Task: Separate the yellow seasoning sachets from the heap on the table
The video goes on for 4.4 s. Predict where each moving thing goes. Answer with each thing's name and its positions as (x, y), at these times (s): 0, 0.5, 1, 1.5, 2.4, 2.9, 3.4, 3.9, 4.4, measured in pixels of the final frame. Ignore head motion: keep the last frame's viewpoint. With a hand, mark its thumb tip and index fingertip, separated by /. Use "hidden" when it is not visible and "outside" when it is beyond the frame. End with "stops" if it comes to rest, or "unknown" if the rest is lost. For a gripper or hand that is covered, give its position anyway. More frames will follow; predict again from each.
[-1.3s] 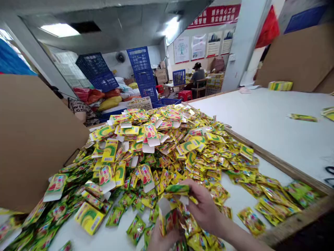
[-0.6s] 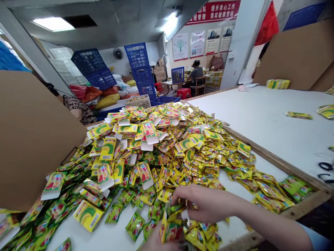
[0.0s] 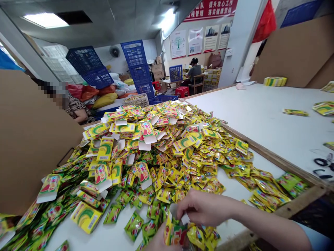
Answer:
small yellow printed carton: (175, 231) (194, 220) (256, 118) stops
small yellow printed carton: (143, 174) (143, 174) (143, 174) (143, 174) (144, 176) (147, 208) (166, 221) (175, 231) (180, 238)
yellow-topped sachet bunch: hidden hidden hidden (160, 199) (185, 197) (186, 190) (170, 209) (173, 218) hidden
left hand: outside/(184, 232) (194, 237)/(184, 201) (158, 219)/(157, 217) (152, 203)/(147, 194) (142, 180)/(152, 175) (154, 204)/(155, 192) (183, 230)/(179, 213) outside/(186, 225) outside/(191, 229)
right hand: (190, 213)/(177, 223) (208, 200)/(204, 209) (173, 183)/(172, 183) (165, 206)/(166, 208) (190, 210)/(180, 205) (185, 190)/(184, 188) (179, 210)/(166, 213) (189, 218)/(174, 217) (187, 227)/(182, 232)

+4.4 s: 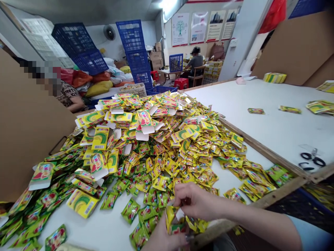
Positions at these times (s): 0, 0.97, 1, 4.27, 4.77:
small yellow printed carton: (176, 222) (179, 234) (179, 234) (257, 113) (257, 113)
green-topped sachet bunch: hidden hidden hidden (154, 170) (158, 187)
left hand: (190, 239)/(186, 214) (194, 247)/(190, 237) (194, 248)/(191, 238) unknown
right hand: (183, 213)/(177, 217) (186, 218)/(175, 222) (186, 217)/(175, 222) (159, 170)/(163, 173) (169, 182)/(169, 187)

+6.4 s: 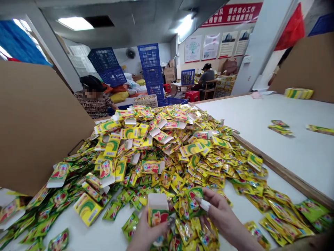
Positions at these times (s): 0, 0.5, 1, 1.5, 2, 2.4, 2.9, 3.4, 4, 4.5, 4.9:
small yellow printed carton: (158, 212) (166, 236) (169, 250) outside (218, 179) (296, 159) stops
small yellow printed carton: (152, 167) (152, 167) (152, 167) (152, 167) (152, 167) (152, 167) (152, 167) (152, 167) (155, 167) (151, 173) (162, 204)
green-topped sachet bunch: (194, 201) (177, 218) hidden hidden hidden hidden hidden hidden hidden hidden hidden
yellow-topped sachet bunch: hidden hidden hidden hidden hidden hidden (184, 210) (166, 227) (184, 204) (185, 191) (173, 186)
left hand: (168, 218)/(163, 200) (183, 249)/(180, 226) outside/(180, 235) outside/(188, 247) (164, 211)/(163, 200) (166, 199)/(162, 193) (164, 229)/(162, 215) (158, 217)/(163, 211) (158, 171)/(160, 162) (151, 175)/(148, 168) (169, 215)/(168, 200)
right hand: (196, 200)/(193, 198) (189, 222)/(171, 223) outside (194, 243)/(183, 249) (245, 187)/(240, 184) (193, 216)/(185, 202) (193, 207)/(194, 212) (171, 223)/(178, 231) (183, 209)/(182, 202) (189, 197)/(185, 189) (178, 192)/(174, 181)

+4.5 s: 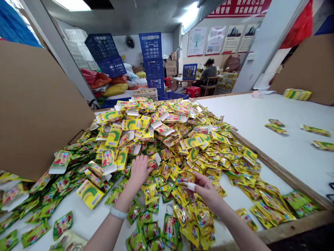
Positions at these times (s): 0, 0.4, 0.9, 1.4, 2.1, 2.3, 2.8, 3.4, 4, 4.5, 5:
small yellow printed carton: (152, 163) (162, 191) (167, 204) (200, 216) hidden hidden hidden hidden hidden hidden hidden
small yellow printed carton: (109, 160) (109, 160) (109, 160) (109, 160) (109, 160) (109, 160) (109, 160) (112, 160) (116, 161) (133, 172) (134, 175)
yellow-topped sachet bunch: (185, 179) (175, 174) (173, 193) hidden hidden hidden hidden hidden hidden hidden hidden
green and yellow sachet bunch: hidden hidden hidden hidden (146, 190) (161, 190) (166, 189) (181, 194) (186, 186) (171, 188) (167, 189)
left hand: (152, 165)/(149, 159) (170, 199)/(169, 187) (176, 220)/(178, 209) (185, 228)/(181, 198) (147, 190)/(145, 191) (157, 194)/(152, 201) (164, 196)/(165, 198) (106, 161)/(112, 156) (117, 166)/(115, 156) (141, 179)/(134, 160) (142, 178)/(133, 164)
right hand: (189, 184)/(185, 178) (180, 179)/(175, 170) (186, 198)/(172, 197) unknown

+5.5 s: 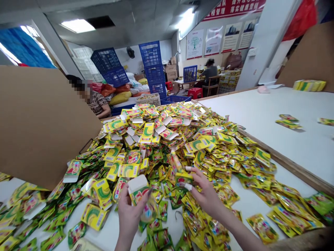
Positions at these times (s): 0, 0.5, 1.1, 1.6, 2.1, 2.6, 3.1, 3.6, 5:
small yellow printed carton: (140, 193) (175, 227) outside (290, 165) (318, 150) stops
small yellow printed carton: (176, 165) (160, 184) (160, 184) (160, 184) (160, 184) (160, 184) (160, 184) (161, 182) outside
green and yellow sachet bunch: (184, 180) (177, 203) hidden hidden hidden hidden hidden hidden hidden
yellow-topped sachet bunch: hidden hidden hidden hidden (192, 217) (190, 226) (192, 235) (203, 219) hidden
left hand: (149, 190)/(139, 179) (188, 237)/(182, 216) outside/(196, 220) (170, 226)/(165, 210) (165, 242)/(162, 225) (179, 232)/(183, 219) (189, 235)/(183, 214) (171, 188)/(161, 180) outside/(203, 234)
right hand: (189, 187)/(183, 181) (188, 213)/(175, 209) outside (283, 184)/(279, 170) (205, 220)/(196, 215) (210, 250)/(199, 245) outside/(202, 225) (212, 231)/(198, 220) outside

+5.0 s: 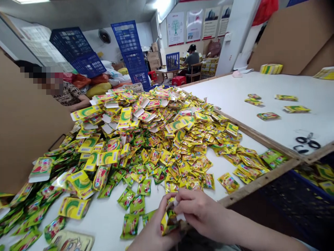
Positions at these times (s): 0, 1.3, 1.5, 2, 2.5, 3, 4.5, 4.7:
small yellow printed carton: (170, 218) (250, 103) stops
small yellow printed carton: (108, 158) (108, 158) (108, 158) (108, 158) (109, 158) (154, 177) (170, 220) (167, 219)
yellow-topped sachet bunch: hidden (170, 176) (172, 178) (158, 185) (179, 185) (175, 183) (177, 210) (170, 200)
left hand: (182, 235)/(178, 195) (146, 191)/(148, 177) (142, 184)/(143, 176) (160, 188)/(155, 179) (138, 173)/(137, 158) (149, 188)/(137, 172) (184, 244)/(185, 212) (181, 239)/(182, 221)
right hand: (186, 210)/(178, 221) (174, 195)/(172, 191) (180, 179)/(173, 180) (169, 187)/(166, 183) (187, 188)/(177, 187) (179, 182)/(173, 180) (193, 208)/(181, 219) (188, 204)/(171, 212)

